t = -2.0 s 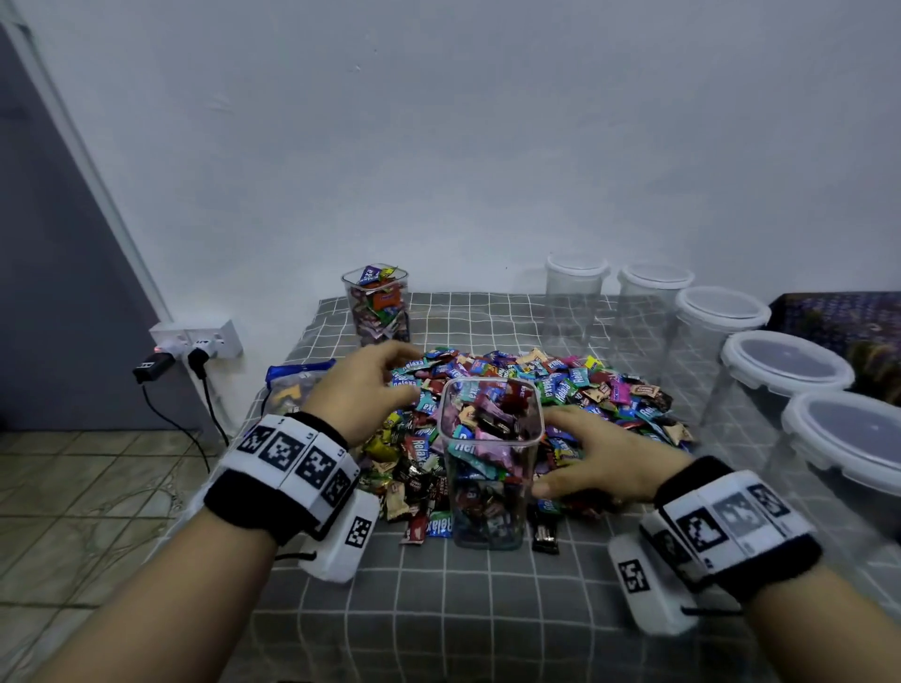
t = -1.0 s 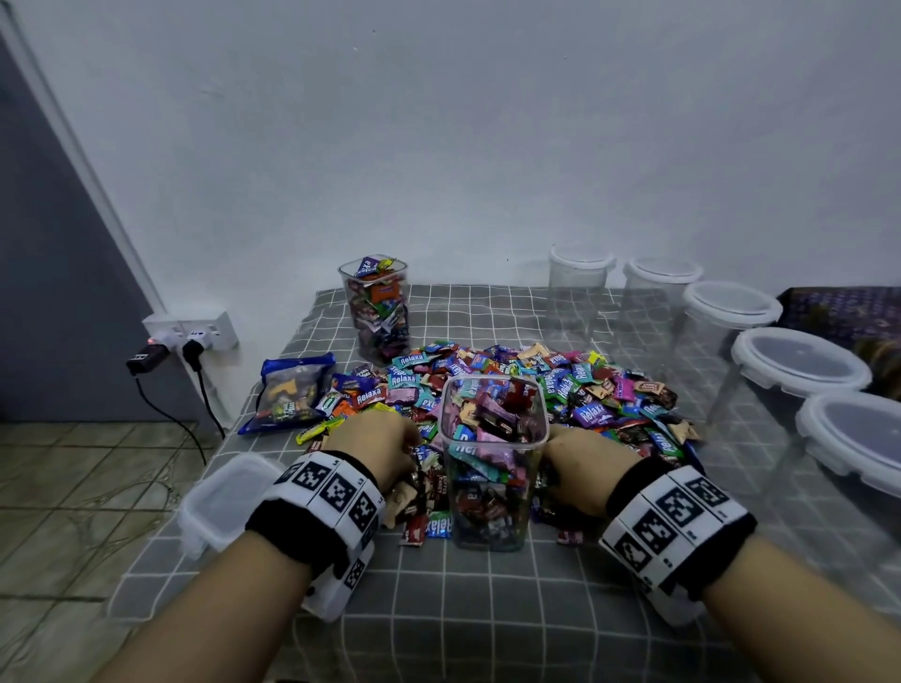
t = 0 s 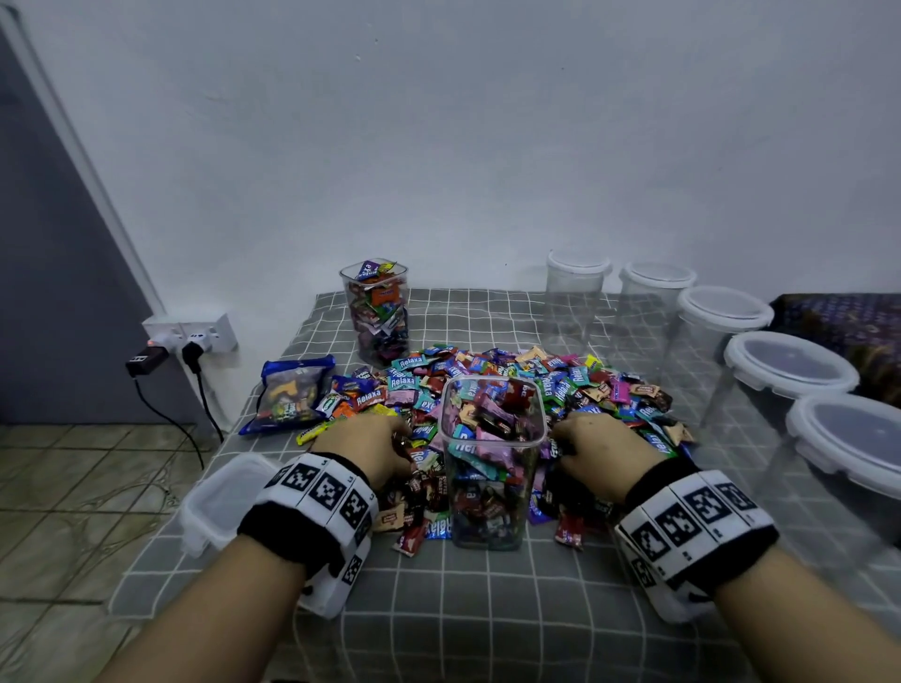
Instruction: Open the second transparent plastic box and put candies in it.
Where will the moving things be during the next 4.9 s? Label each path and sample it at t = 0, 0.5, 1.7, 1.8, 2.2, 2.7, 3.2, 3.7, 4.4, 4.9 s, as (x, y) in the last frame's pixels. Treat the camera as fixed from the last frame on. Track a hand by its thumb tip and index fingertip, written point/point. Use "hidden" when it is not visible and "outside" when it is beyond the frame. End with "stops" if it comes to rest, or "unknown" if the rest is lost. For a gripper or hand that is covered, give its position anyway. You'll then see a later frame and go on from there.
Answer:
handful of wrapped candies: (559, 442) (583, 397) (489, 413) (489, 413) (489, 413) hidden hidden hidden hidden hidden
handful of wrapped candies: (401, 441) (401, 427) (393, 399) (392, 392) (442, 322) (487, 381) (506, 409) (491, 411) stops
left hand: (409, 463)/(410, 430) (395, 434)/(402, 433) (393, 398)/(396, 398) (394, 390)/(398, 389) (435, 321)/(441, 319) (503, 360)/(509, 356) (520, 401)/(528, 398) (428, 355)/(438, 344) (402, 468)/(403, 447) (387, 450)/(390, 448)
right hand: (558, 449)/(548, 440) (579, 400)/(574, 386) (491, 456)/(528, 343) (489, 475)/(521, 356) (497, 474)/(498, 399) (495, 473)/(499, 395) (498, 473)/(498, 397) (528, 503)/(522, 410) (555, 486)/(545, 438) (576, 454)/(563, 443)

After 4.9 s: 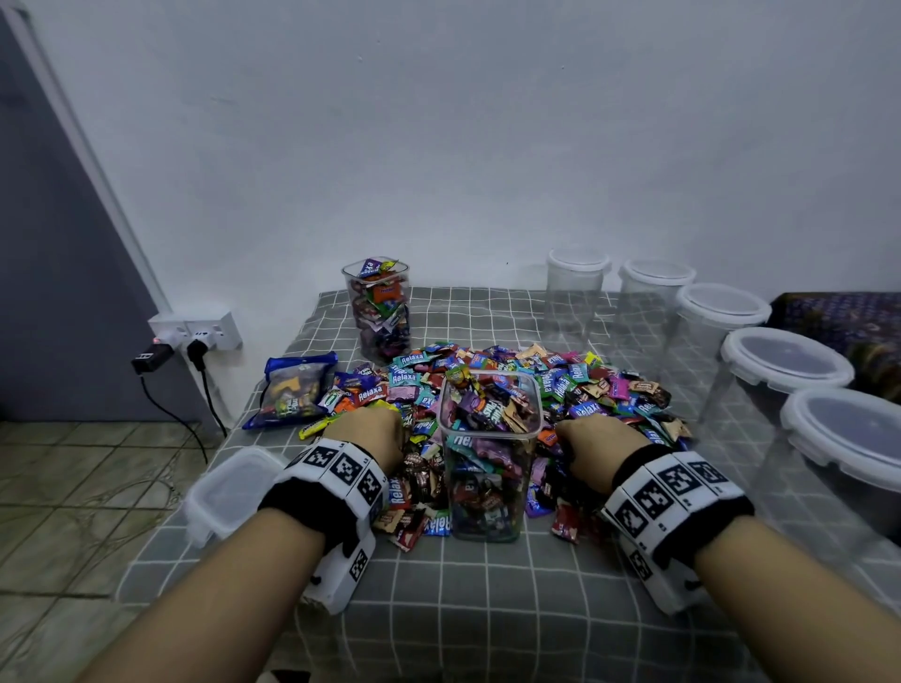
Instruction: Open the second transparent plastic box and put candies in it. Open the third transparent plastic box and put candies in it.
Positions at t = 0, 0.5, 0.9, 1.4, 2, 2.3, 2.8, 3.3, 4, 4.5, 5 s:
square clear plastic box: (489, 455) (489, 455) (489, 455) (489, 455) (489, 456) (488, 456) (489, 457) (488, 458) (489, 455) (488, 453) (481, 378)
handful of wrapped candies: hidden (567, 434) (577, 412) (514, 362) (506, 378) (506, 378) hidden hidden hidden hidden hidden
handful of wrapped candies: hidden hidden (385, 417) (393, 369) (452, 354) (473, 383) (498, 405) (495, 407) hidden hidden hidden
left hand: (388, 445)/(391, 443) (378, 442)/(382, 442) (376, 426)/(384, 424) (404, 374)/(412, 374) (459, 355)/(474, 345) (473, 376)/(496, 367) (514, 369)/(519, 346) (474, 351)/(507, 342) (493, 413)/(467, 343) (504, 475)/(486, 395) (496, 374)/(487, 318)
right hand: (574, 450)/(562, 439) (582, 437)/(566, 436) (579, 418)/(565, 420) (498, 370)/(487, 367) (506, 454)/(516, 354) (493, 465)/(508, 371) (492, 462)/(502, 378) (492, 462)/(504, 385) (518, 495)/(531, 412) (532, 517)/(550, 459) (528, 515)/(549, 483)

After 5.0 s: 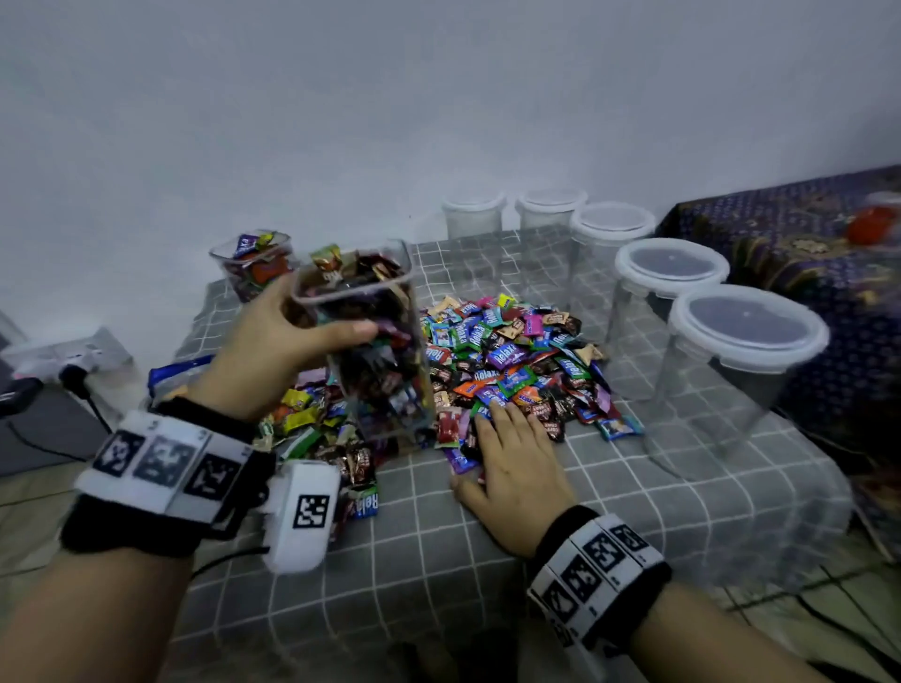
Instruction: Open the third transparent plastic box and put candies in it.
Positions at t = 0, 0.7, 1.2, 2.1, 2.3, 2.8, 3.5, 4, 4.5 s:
square clear plastic box: (370, 345) (361, 243) (359, 257) stops
round clear plastic box: (476, 245) (476, 245) (476, 245) (480, 241) (471, 240) (452, 262) (392, 433) (385, 452) (390, 443)
round white clip-on lid: (473, 200) (473, 200) (473, 200) (473, 199) (463, 199) (424, 201) (372, 357) (378, 378) (385, 365)
left hand: (372, 339)/(361, 278) (378, 222)/(327, 213) (365, 242)/(323, 234) (480, 223)/(453, 191) (472, 221)/(443, 191) (428, 239)/(403, 189) (381, 424)/(358, 337) (364, 464)/(323, 339) (428, 451)/(385, 366)
right hand: (453, 472)/(477, 433) (448, 463)/(474, 398) (450, 463)/(474, 400) (453, 471)/(474, 424) (454, 469)/(476, 429) (457, 469)/(478, 428) (461, 456)/(471, 409) (459, 437)/(479, 375) (416, 413)/(409, 372)

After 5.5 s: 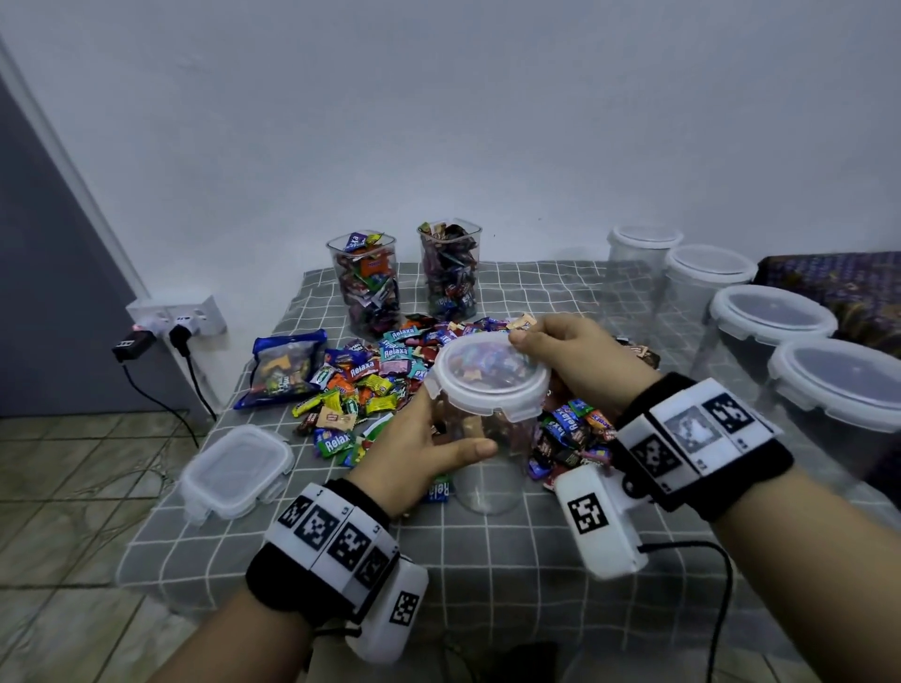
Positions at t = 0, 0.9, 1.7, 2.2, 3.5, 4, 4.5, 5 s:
round white clip-on lid: (489, 370) (451, 321) (235, 457) (225, 451) stops
handful of wrapped candies: hidden hidden hidden hidden hidden (528, 345) (549, 323) (535, 280)
handful of wrapped candies: hidden hidden hidden hidden hidden (422, 352) (437, 326) (443, 329)
left hand: (500, 448)/(474, 368) (426, 349)/(401, 254) (213, 460)/(190, 475) (260, 399)/(229, 392) (444, 372)/(424, 331) (424, 359)/(424, 356) (427, 326)/(428, 331) (438, 337)/(439, 340)
right hand: (503, 333)/(519, 354) (459, 350)/(443, 285) (479, 426)/(502, 323) (501, 401)/(509, 312) (494, 370)/(510, 322) (529, 361)/(532, 367) (547, 343)/(534, 338) (532, 303)/(514, 292)

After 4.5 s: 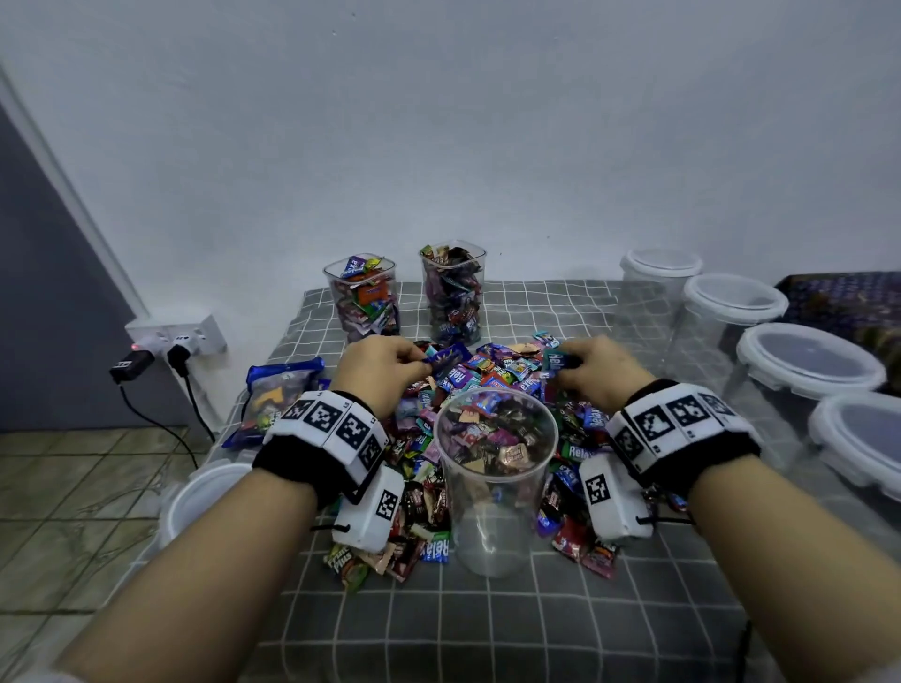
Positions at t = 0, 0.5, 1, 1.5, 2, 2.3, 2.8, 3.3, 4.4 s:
handful of wrapped candies: (558, 360) (543, 326) (485, 408) (492, 545) (492, 545) (492, 545) hidden hidden hidden
handful of wrapped candies: (438, 360) (443, 367) (438, 372) (437, 367) (460, 366) (489, 414) (495, 537) hidden hidden
left hand: (427, 363)/(427, 367) (437, 377)/(438, 382) (427, 383)/(430, 392) (421, 374)/(426, 381) (442, 356)/(448, 358) (474, 410)/(471, 427) (518, 415)/(555, 413) (537, 426)/(575, 379) (441, 492)/(446, 384)
right hand: (556, 381)/(542, 376) (540, 348)/(520, 339) (486, 404)/(457, 402) (480, 409)/(461, 380) (486, 510)/(497, 402) (484, 508)/(500, 405) (489, 504)/(494, 391) (488, 504)/(496, 403) (520, 509)/(514, 395)

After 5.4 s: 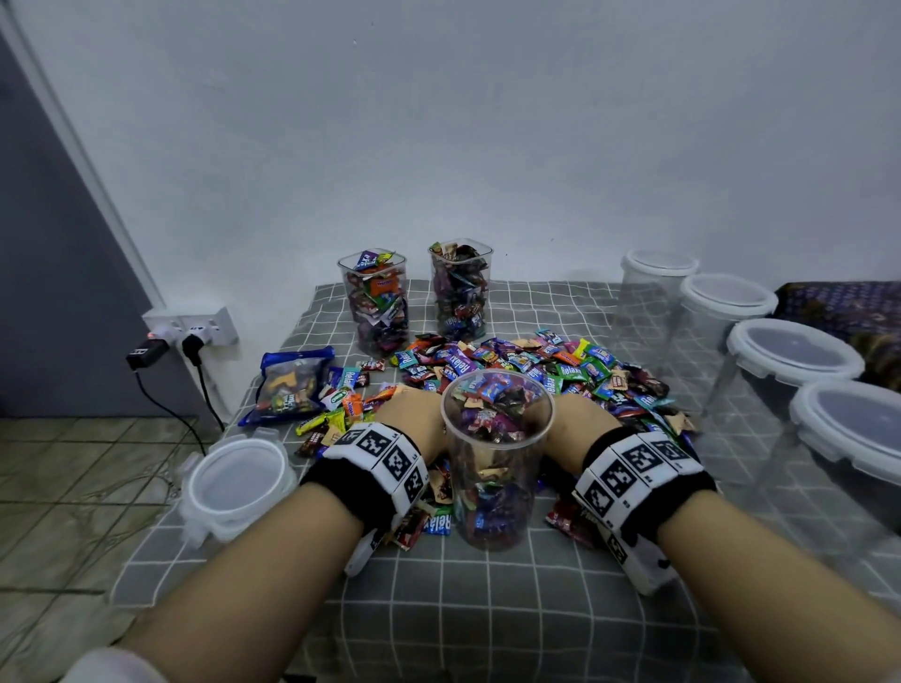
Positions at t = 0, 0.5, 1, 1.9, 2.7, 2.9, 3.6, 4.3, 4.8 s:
handful of wrapped candies: hidden hidden (561, 368) (490, 495) hidden hidden hidden hidden hidden
handful of wrapped candies: hidden hidden (438, 402) (427, 398) (469, 337) (490, 375) (491, 483) hidden hidden
left hand: (446, 425)/(445, 427) (446, 434)/(443, 431) (434, 405)/(435, 408) (430, 405)/(424, 404) (482, 362)/(473, 343) (494, 393)/(498, 376) (422, 371)/(435, 342) (417, 527)/(433, 433) (406, 473)/(415, 458)
right hand: (529, 426)/(525, 432) (537, 414)/(533, 427) (563, 367)/(549, 367) (498, 385)/(496, 359) (475, 467)/(509, 365) (474, 470)/(504, 366) (507, 501)/(506, 395) (561, 533)/(541, 427) (554, 469)/(544, 448)

